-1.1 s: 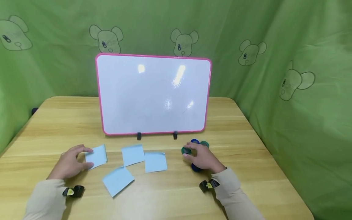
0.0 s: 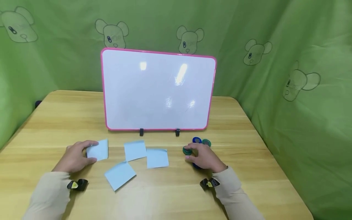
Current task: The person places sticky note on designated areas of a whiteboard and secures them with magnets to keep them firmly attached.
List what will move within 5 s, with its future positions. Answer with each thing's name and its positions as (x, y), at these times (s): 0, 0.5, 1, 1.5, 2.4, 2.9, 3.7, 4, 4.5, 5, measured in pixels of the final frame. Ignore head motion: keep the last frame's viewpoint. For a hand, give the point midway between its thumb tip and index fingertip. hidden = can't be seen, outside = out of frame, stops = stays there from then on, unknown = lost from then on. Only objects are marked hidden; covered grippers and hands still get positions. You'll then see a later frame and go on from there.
light blue sticky note: (98, 150) (98, 149) (96, 144) (95, 139) (100, 133) (101, 125) (108, 120) (111, 118) (113, 115) (115, 111)
green round magnet: (188, 150) (192, 154) (192, 154) (191, 149) (192, 142) (190, 136) (185, 128) (183, 125) (179, 120) (174, 115)
left hand: (108, 151) (107, 150) (105, 147) (102, 140) (106, 134) (107, 128) (114, 121) (117, 120) (119, 116) (121, 112)
right hand: (194, 152) (196, 154) (197, 153) (198, 145) (199, 140) (198, 135) (194, 127) (192, 124) (188, 118) (183, 114)

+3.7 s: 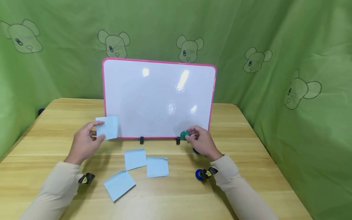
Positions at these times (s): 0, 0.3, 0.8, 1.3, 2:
light blue sticky note: (107, 128) (110, 126) (112, 123) (115, 119) (115, 113)
green round magnet: (185, 135) (183, 133) (179, 127) (174, 122) (169, 115)
left hand: (114, 129) (117, 127) (119, 123) (121, 120) (122, 115)
right hand: (194, 134) (192, 131) (188, 126) (184, 122) (179, 115)

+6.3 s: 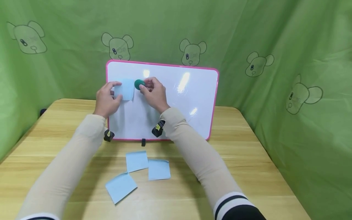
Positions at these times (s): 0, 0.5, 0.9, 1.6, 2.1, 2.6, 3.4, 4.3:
green round magnet: (140, 84) (135, 82) (134, 82) (131, 81) (128, 80) stops
right hand: (151, 85) (148, 82) (147, 82) (144, 81) (141, 80) (140, 78) (141, 78) (151, 87)

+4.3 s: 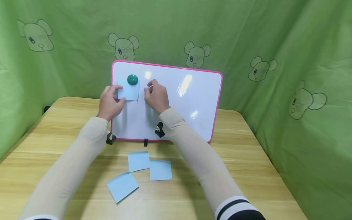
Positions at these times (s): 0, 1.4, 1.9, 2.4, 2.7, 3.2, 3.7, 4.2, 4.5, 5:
left hand: (133, 93) (129, 111) (133, 126) (134, 142) (136, 149) (132, 155) (131, 164) (133, 174) (133, 177) (141, 183)
right hand: (156, 87) (183, 115) (197, 127) (209, 144) (211, 153) (210, 159) (210, 166) (209, 170) stops

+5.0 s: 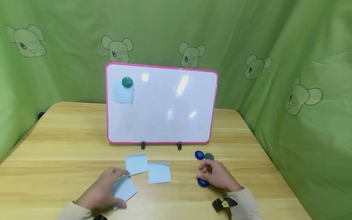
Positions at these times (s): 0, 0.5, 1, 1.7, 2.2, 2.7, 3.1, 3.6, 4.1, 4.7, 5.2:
light blue sticky note: (123, 191) (123, 186) (120, 176) (122, 176) (121, 169) (124, 169) (126, 166) (124, 162) (127, 159) (127, 154) (127, 146)
blue round magnet: (203, 182) (202, 180) (205, 175) (203, 172) (201, 168) (201, 161) (202, 159) (203, 157) (202, 157) (202, 154) (200, 150)
left hand: (138, 187) (135, 187) (133, 177) (133, 175) (127, 170) (131, 168) (132, 163) (131, 156) (132, 158) (134, 151) (133, 144)
right hand: (207, 171) (206, 176) (207, 175) (206, 172) (207, 168) (209, 161) (211, 159) (211, 158) (210, 158) (210, 153) (209, 149)

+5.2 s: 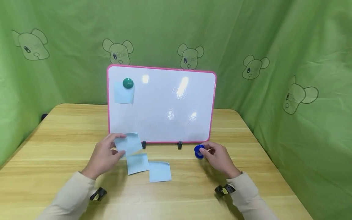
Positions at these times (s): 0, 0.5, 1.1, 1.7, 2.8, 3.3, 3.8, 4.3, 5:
light blue sticky note: (128, 145) (128, 138) (132, 132) (136, 129) (144, 121) (147, 116) (148, 115) (150, 111) (153, 107)
blue round magnet: (200, 149) (199, 144) (197, 138) (195, 132) (188, 122) (185, 119) (183, 114) (180, 112) (179, 107)
left hand: (134, 144) (134, 138) (138, 132) (142, 128) (149, 120) (153, 116) (154, 113) (156, 111) (159, 105)
right hand: (208, 148) (207, 143) (206, 138) (204, 133) (198, 123) (194, 119) (192, 115) (190, 112) (188, 107)

